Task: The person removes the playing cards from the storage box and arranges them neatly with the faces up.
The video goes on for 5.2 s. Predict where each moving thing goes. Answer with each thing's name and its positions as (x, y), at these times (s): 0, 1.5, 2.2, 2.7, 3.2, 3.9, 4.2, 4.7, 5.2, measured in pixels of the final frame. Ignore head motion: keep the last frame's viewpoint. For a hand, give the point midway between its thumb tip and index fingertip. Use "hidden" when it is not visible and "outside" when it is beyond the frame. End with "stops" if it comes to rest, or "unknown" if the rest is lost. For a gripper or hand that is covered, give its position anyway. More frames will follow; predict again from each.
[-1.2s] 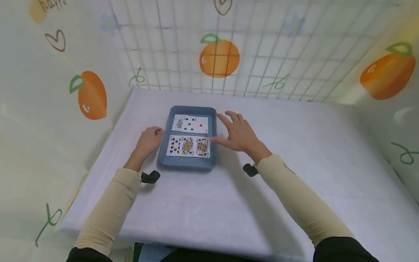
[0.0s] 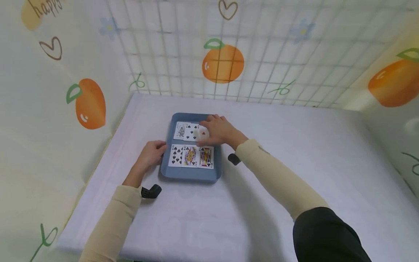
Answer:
ace of hearts card: (204, 132) (204, 133) (205, 130) (215, 126) (229, 127) (232, 133) (231, 135) stops
right hand: (212, 134) (212, 134) (214, 130) (224, 127) (237, 129) (240, 133) (239, 135) stops

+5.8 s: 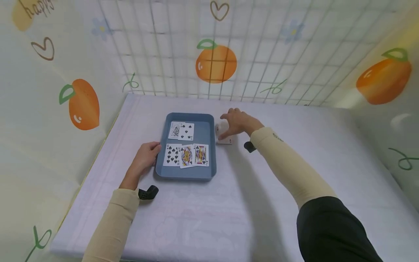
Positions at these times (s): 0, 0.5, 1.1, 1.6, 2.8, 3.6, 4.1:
right hand: (232, 129) (231, 121) (223, 121) (213, 122) (199, 128) (194, 130) (194, 130)

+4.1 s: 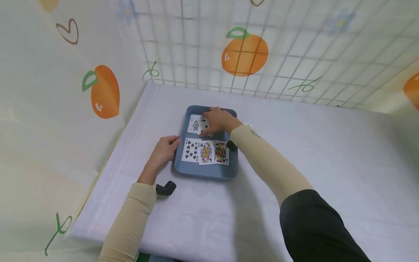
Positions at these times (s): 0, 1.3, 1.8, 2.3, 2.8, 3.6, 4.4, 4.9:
five of spades card: (206, 125) (208, 125) (215, 123) (226, 122) (239, 122) (255, 127) (265, 132) (266, 133)
right hand: (215, 126) (218, 126) (225, 124) (236, 123) (248, 124) (264, 127) (273, 133) unknown

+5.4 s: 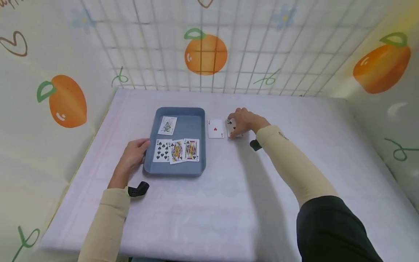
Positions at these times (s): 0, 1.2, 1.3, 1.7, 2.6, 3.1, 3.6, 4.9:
right hand: (242, 129) (230, 117) (226, 116) (210, 115) (193, 124) (186, 127) (183, 127) (179, 126)

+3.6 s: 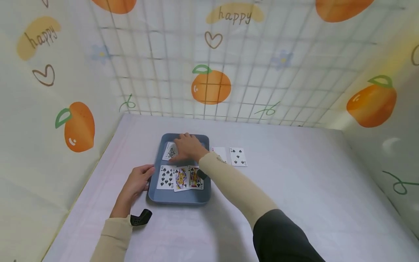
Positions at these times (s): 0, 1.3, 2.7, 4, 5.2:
joker card: (172, 151) (169, 151) (175, 150) (206, 143) (238, 145)
right hand: (187, 151) (183, 149) (188, 149) (216, 143) (248, 145)

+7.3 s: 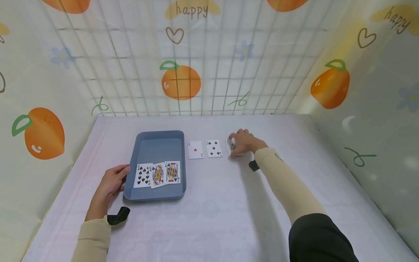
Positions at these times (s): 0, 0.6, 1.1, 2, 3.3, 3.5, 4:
right hand: (242, 146) (236, 137) (220, 135) (189, 151) (183, 169) stops

